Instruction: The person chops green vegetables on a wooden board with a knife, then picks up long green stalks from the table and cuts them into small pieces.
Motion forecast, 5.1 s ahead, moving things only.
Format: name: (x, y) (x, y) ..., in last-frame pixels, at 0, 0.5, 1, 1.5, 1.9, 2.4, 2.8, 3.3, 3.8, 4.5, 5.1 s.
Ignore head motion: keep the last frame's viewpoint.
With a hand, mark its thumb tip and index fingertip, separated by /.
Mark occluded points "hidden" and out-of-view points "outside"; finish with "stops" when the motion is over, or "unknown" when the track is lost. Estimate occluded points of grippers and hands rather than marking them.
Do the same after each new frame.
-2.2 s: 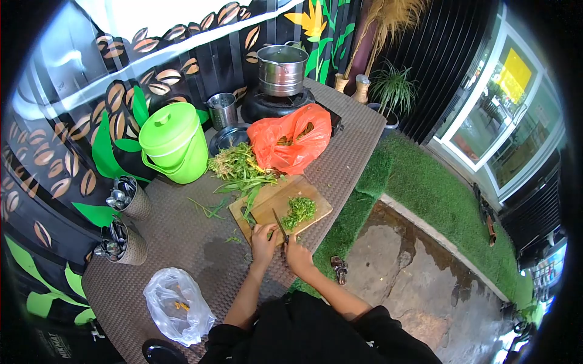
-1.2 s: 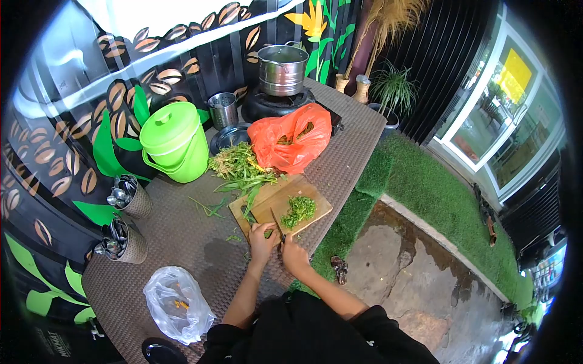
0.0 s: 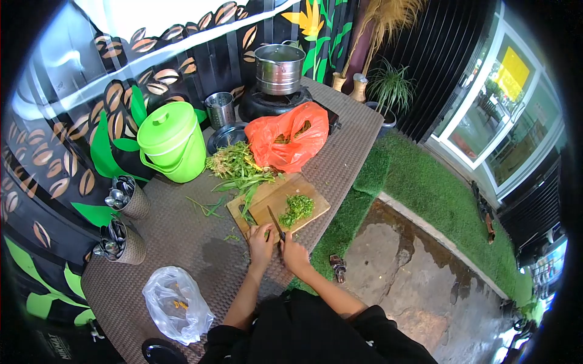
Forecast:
left hand: (272, 230)/(270, 223) (270, 230)/(269, 225) (271, 230)/(269, 227) (271, 230)/(269, 228) (270, 229)/(268, 227) (270, 230)/(268, 223) (270, 231)/(269, 221) (268, 230)/(265, 225) (269, 230)/(266, 229) (267, 230)/(265, 228) (258, 215)/(257, 208)

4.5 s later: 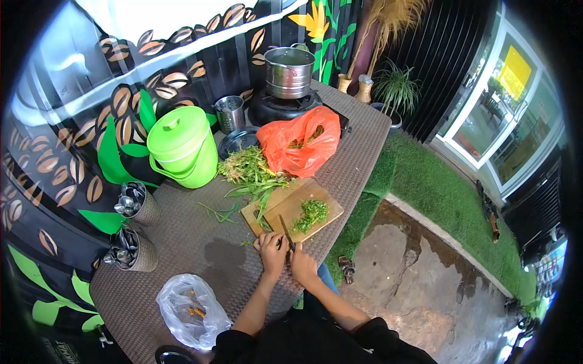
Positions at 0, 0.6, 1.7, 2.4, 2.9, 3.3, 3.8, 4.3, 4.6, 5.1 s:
black-handled kitchen knife: (287, 233) (291, 230) (282, 210) (296, 214) (294, 225) (301, 230) (299, 230) stops
long green stalk: (263, 205) (264, 204) (267, 214) (272, 230) (272, 238) (280, 239) (287, 237) stops
left hand: (284, 236)/(282, 234) (275, 221)/(274, 214) (267, 220)/(267, 217) (283, 226)/(278, 218) (282, 236)/(278, 233) (288, 237)/(286, 234) (293, 234)/(291, 231) stops
right hand: (291, 250)/(299, 246) (294, 247)/(302, 244) (277, 226)/(284, 223) (292, 228)/(294, 231) (298, 237)/(298, 242) (306, 243)/(313, 237) (300, 245)/(305, 239) stops

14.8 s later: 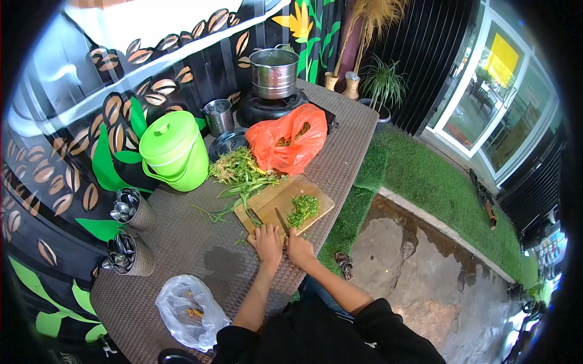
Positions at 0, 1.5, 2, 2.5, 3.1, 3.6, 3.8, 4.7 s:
long green stalk: (245, 203) (241, 209) (265, 229) (276, 235) stops
left hand: (276, 228)/(273, 228) (250, 219)/(251, 216) (270, 224)/(268, 222) (282, 229)/(280, 227) (283, 230)/(281, 227) (281, 230)/(280, 228) (282, 231)/(280, 228) (281, 232)/(277, 224)

